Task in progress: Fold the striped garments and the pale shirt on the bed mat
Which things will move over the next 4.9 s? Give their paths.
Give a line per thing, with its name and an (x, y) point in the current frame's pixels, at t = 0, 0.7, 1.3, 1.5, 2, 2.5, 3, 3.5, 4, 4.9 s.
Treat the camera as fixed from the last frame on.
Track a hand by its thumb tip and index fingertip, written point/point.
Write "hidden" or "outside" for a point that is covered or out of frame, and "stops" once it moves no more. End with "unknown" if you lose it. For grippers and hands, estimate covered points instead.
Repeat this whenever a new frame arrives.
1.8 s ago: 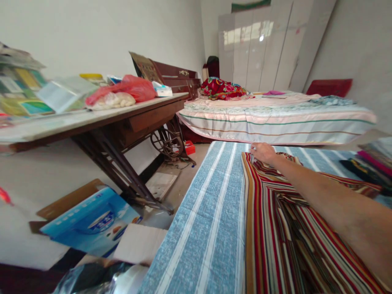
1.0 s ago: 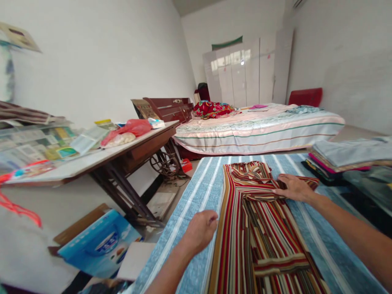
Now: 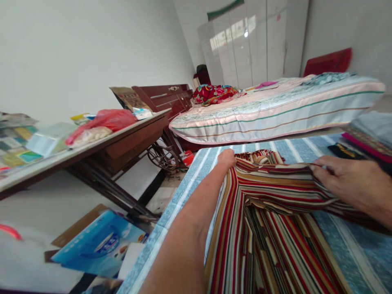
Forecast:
red and tan striped long-sleeved garment: (268, 243) (266, 238) (266, 240) (267, 239) (270, 244) (277, 244) outside outside outside outside
left hand: (233, 158)/(232, 156) (235, 167)/(237, 167) (242, 172)/(239, 163) (242, 171)/(239, 163) (245, 170)/(240, 162) (250, 179)/(244, 173) (256, 234)/(254, 227) (261, 283)/(258, 262) outside/(251, 281) outside
right hand: (313, 172)/(313, 175) (294, 188)/(305, 200) (292, 192)/(302, 202) (291, 192)/(302, 203) (292, 190)/(306, 201) (300, 185)/(306, 195) (351, 272)/(335, 238) unknown

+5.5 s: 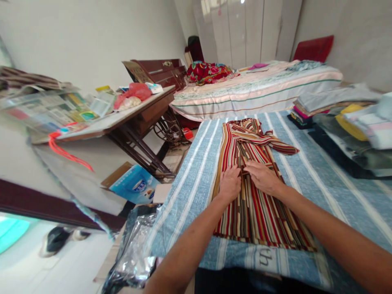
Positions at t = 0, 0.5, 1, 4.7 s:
left hand: (238, 179)/(241, 170) (243, 180)/(243, 171) (243, 206)/(242, 193) (236, 148)/(235, 144)
right hand: (252, 174)/(242, 171) (241, 167)/(236, 165) (254, 189)/(245, 181) (279, 131)/(280, 129)

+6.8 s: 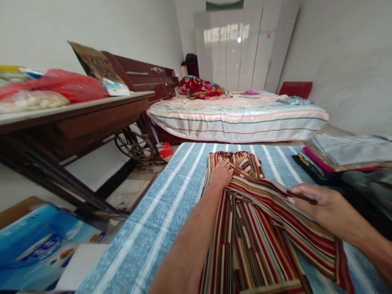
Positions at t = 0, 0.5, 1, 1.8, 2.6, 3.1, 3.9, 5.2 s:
left hand: (232, 169)/(231, 167) (235, 169)/(231, 166) (236, 169)/(231, 164) (234, 167)/(231, 168) (230, 202)/(230, 208) (232, 204)/(228, 202) (229, 196)/(231, 187) (236, 198)/(234, 185)
right hand: (289, 201)/(286, 202) (319, 191)/(325, 194) (320, 200)/(326, 206) (247, 199)/(245, 199) (236, 200)/(236, 203) (235, 209)/(235, 211) (234, 211)/(231, 209) unknown

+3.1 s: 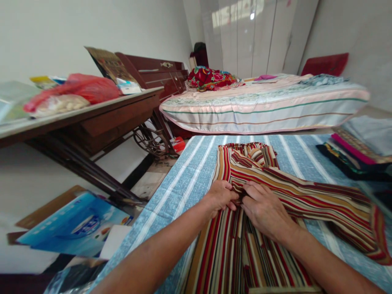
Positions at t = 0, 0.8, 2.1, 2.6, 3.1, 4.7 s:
left hand: (241, 197)/(237, 195) (237, 189)/(240, 180) (245, 191)/(244, 178) (245, 193)/(245, 180) (247, 194)/(245, 181) (245, 173)/(244, 162)

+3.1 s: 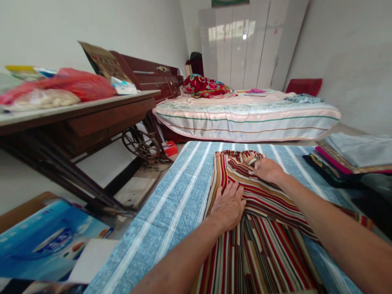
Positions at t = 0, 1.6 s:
left hand: (246, 201)/(243, 188) (243, 180)/(241, 169)
right hand: (252, 172)/(256, 174) (330, 208)/(334, 214)

